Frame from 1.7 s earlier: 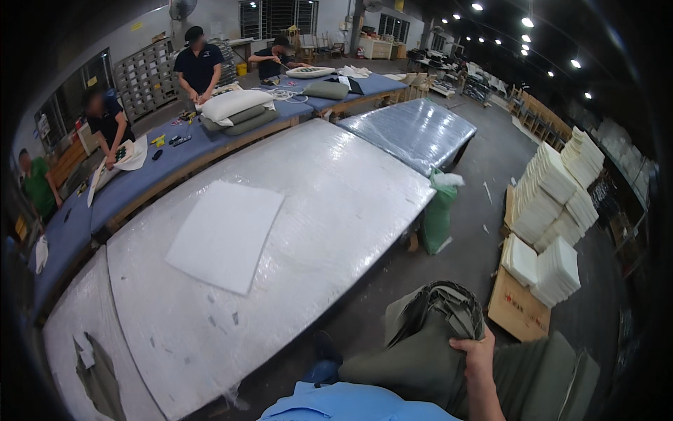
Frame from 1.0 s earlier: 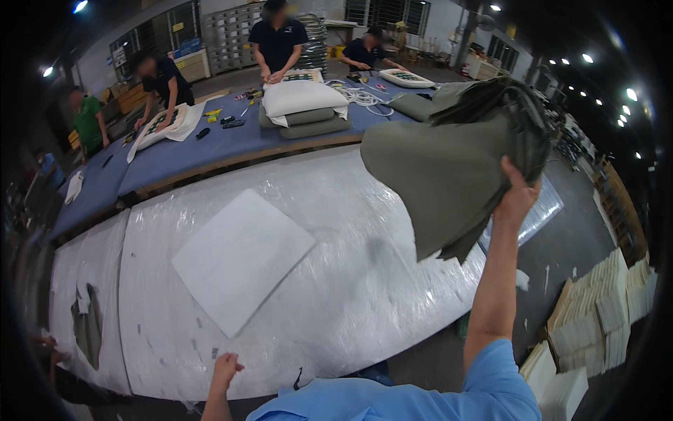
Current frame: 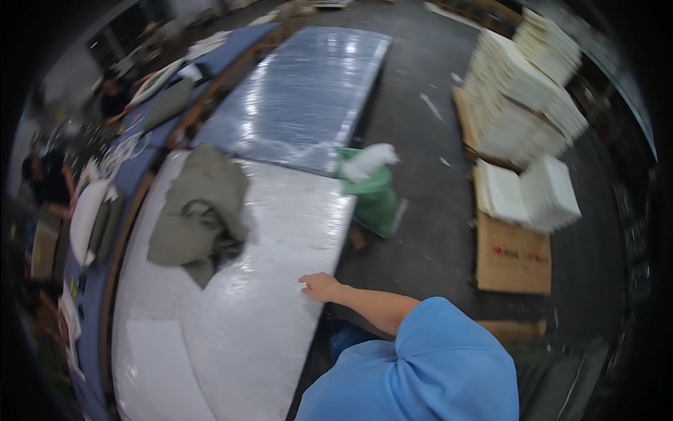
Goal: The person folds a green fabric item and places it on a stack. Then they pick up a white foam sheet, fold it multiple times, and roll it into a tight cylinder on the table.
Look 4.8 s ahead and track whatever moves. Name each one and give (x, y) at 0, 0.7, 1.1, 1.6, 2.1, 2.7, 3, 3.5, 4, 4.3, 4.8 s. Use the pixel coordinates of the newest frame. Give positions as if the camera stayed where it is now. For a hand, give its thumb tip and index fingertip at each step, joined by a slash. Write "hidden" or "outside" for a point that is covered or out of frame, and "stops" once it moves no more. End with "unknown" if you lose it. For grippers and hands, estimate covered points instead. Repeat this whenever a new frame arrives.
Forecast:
cream foam cushion pads: (502, 193) (502, 193) (502, 193) (508, 190) (511, 182) (415, 269) (333, 318) (229, 349) (242, 333) (246, 321) (245, 225)
left hand: (275, 375)/(281, 376) (390, 304)/(388, 303) (452, 277)/(446, 280) (471, 255)/(464, 262) (469, 265)/(462, 270) (359, 337)/(369, 323) (323, 377)/(316, 372) (252, 398)/(252, 397) (277, 389)/(258, 395) (264, 387)/(253, 391) (299, 317)/(291, 312)
right hand: (303, 291)/(300, 281) (487, 277)/(481, 283) (501, 221)/(494, 228) (508, 202)/(502, 206) (522, 191)/(515, 194) (478, 228)/(460, 226) (400, 255)/(384, 250) (281, 297)/(280, 296) (315, 293)/(318, 289) (372, 197)/(374, 198) (392, 147)/(396, 144)

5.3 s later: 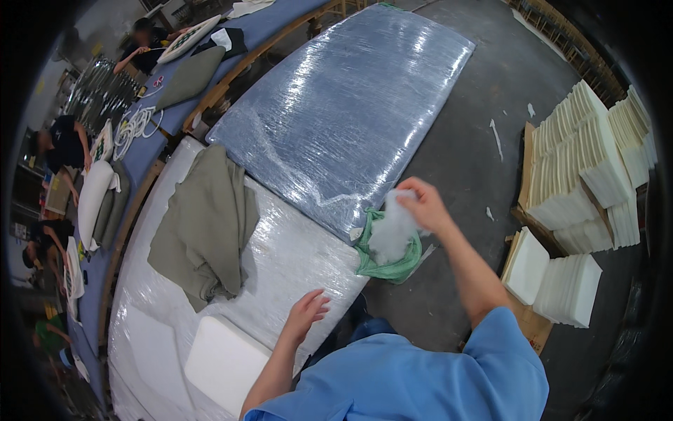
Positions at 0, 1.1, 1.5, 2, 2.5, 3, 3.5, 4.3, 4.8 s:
white fiber stuffing wad: (394, 224) (328, 292) (329, 284) (324, 289) (332, 300) (443, 273) (440, 357) (367, 288) (286, 331)
left hand: (320, 297)/(324, 292) (300, 299)/(301, 294) (308, 303)/(294, 277) (328, 291)/(323, 283) (332, 305)/(331, 303) (311, 192)/(318, 187) (386, 254)/(388, 237) (364, 303)/(369, 293) (277, 344)/(281, 330)
right hand: (398, 199)/(397, 191) (350, 265)/(344, 259) (332, 269)/(322, 269) (327, 303)/(318, 285) (339, 304)/(340, 298) (446, 252)/(447, 252) (449, 340)/(446, 339) (388, 259)/(373, 259) (287, 317)/(284, 317)

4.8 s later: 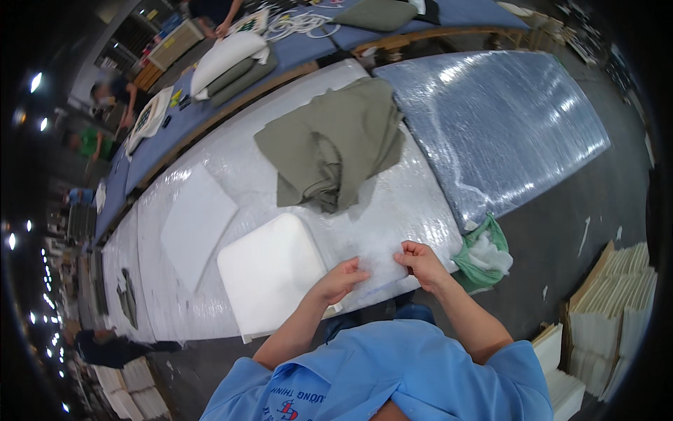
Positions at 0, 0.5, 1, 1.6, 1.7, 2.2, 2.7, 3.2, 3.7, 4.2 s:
white fiber stuffing wad: (381, 266) (295, 290) (274, 291) (272, 289) (274, 290) (276, 296) (273, 294) (269, 281) (328, 253) (338, 269)
small white fiber tuft: hidden hidden hidden hidden hidden hidden hidden hidden (248, 286) (228, 267)
left hand: (369, 273)/(377, 264) (284, 304)/(293, 288) (262, 290)/(269, 283) (267, 294)/(275, 290) (269, 294)/(276, 291) (274, 299)/(278, 294) (261, 285)/(269, 285) (252, 277)/(261, 278) (254, 279)/(258, 275) (232, 265)/(233, 266)
right hand: (395, 254)/(391, 252) (304, 281)/(300, 279) (273, 263)/(273, 263) (274, 284)/(274, 285) (276, 287)/(276, 281) (275, 301)/(283, 296) (282, 297)/(284, 290) (278, 287)/(278, 272) (330, 240)/(329, 246) (333, 263)/(336, 261)

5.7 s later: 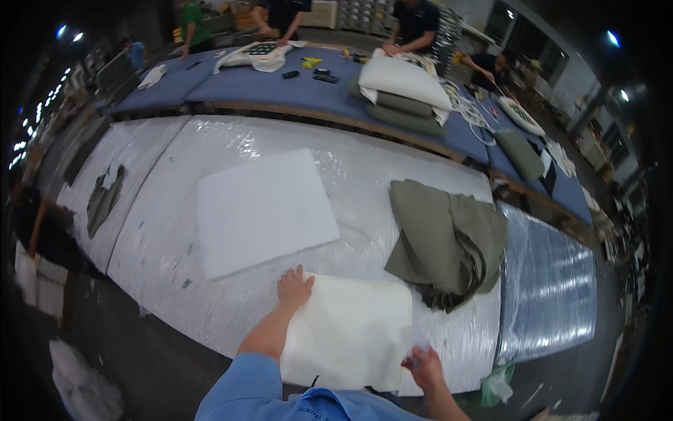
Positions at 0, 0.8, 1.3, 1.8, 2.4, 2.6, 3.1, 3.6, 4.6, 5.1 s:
white fiber stuffing wad: (419, 353) (384, 341) (382, 358) (369, 367) (366, 358) (363, 358) (386, 365) (404, 369) (406, 341) (372, 323)
left hand: (312, 277)/(299, 262) (378, 341)/(380, 336) (379, 365)/(372, 361) (378, 355)/(370, 360) (374, 340)/(370, 348) (373, 349)/(368, 353) (397, 350)/(395, 354) (412, 353)/(410, 354) (404, 333)/(401, 320) (362, 321)/(363, 314)
right hand: (415, 347)/(413, 341) (403, 357)/(398, 353) (389, 360)/(386, 362) (388, 343)/(386, 347) (383, 347)/(375, 352) (385, 345)/(379, 351) (446, 352)/(444, 354) (508, 370)/(507, 368) (494, 342)/(497, 333) (378, 338)/(379, 337)

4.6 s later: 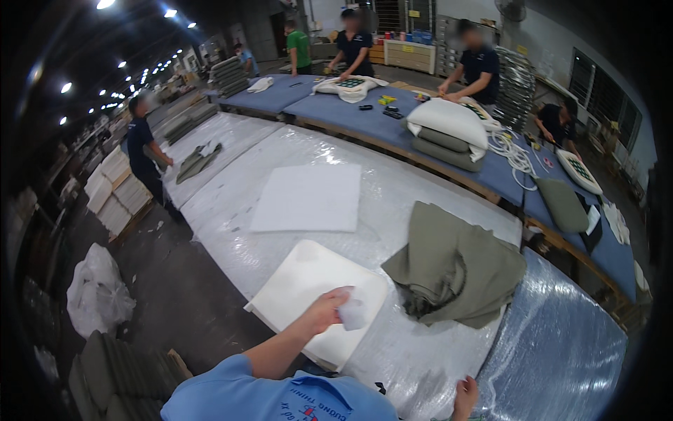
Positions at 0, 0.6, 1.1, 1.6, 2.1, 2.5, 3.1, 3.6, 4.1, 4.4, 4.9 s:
white fiber stuffing wad: (352, 310) (338, 291) (363, 295) (373, 297) (379, 293) stops
left hand: (348, 295)/(356, 290) (328, 281)/(335, 280) (356, 284)/(355, 287) (368, 294)/(373, 286) (373, 304)/(377, 284) (372, 311)/(376, 290) (370, 318)/(379, 303) (369, 319)/(377, 308) (345, 260)/(346, 260) (348, 233)/(352, 231) (318, 210)/(318, 210)
right hand: (460, 382)/(468, 376) (339, 308)/(341, 309) (373, 305)/(374, 308) (378, 305)/(380, 312) (387, 291)/(383, 290) (391, 276)/(391, 273) (377, 278)/(376, 282) (382, 285)/(384, 281) (371, 284)/(378, 281) stops

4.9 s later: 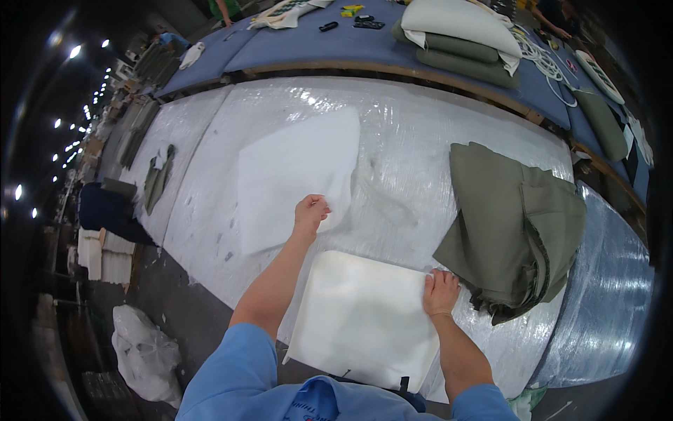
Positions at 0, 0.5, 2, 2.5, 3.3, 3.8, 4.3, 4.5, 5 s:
thin white batting sheet: (298, 179) (288, 193) (119, 249) (143, 331) (170, 357) (190, 380) (224, 390) (223, 387) (267, 384)
left hand: (325, 199)/(325, 198) (304, 217)/(305, 213) (69, 225)/(70, 224) (94, 297)/(90, 290) (108, 379)/(107, 377) (160, 413)/(160, 411) (178, 408)/(179, 407) (170, 407)/(168, 403) (137, 350)/(138, 342)
right hand: (429, 276)/(433, 271) (419, 269)/(434, 256) (328, 228)/(352, 226) (368, 348)/(373, 341) (235, 357)/(246, 347) (185, 357)/(183, 354) (233, 373)/(231, 369) (257, 378)/(260, 373) outside/(408, 410)

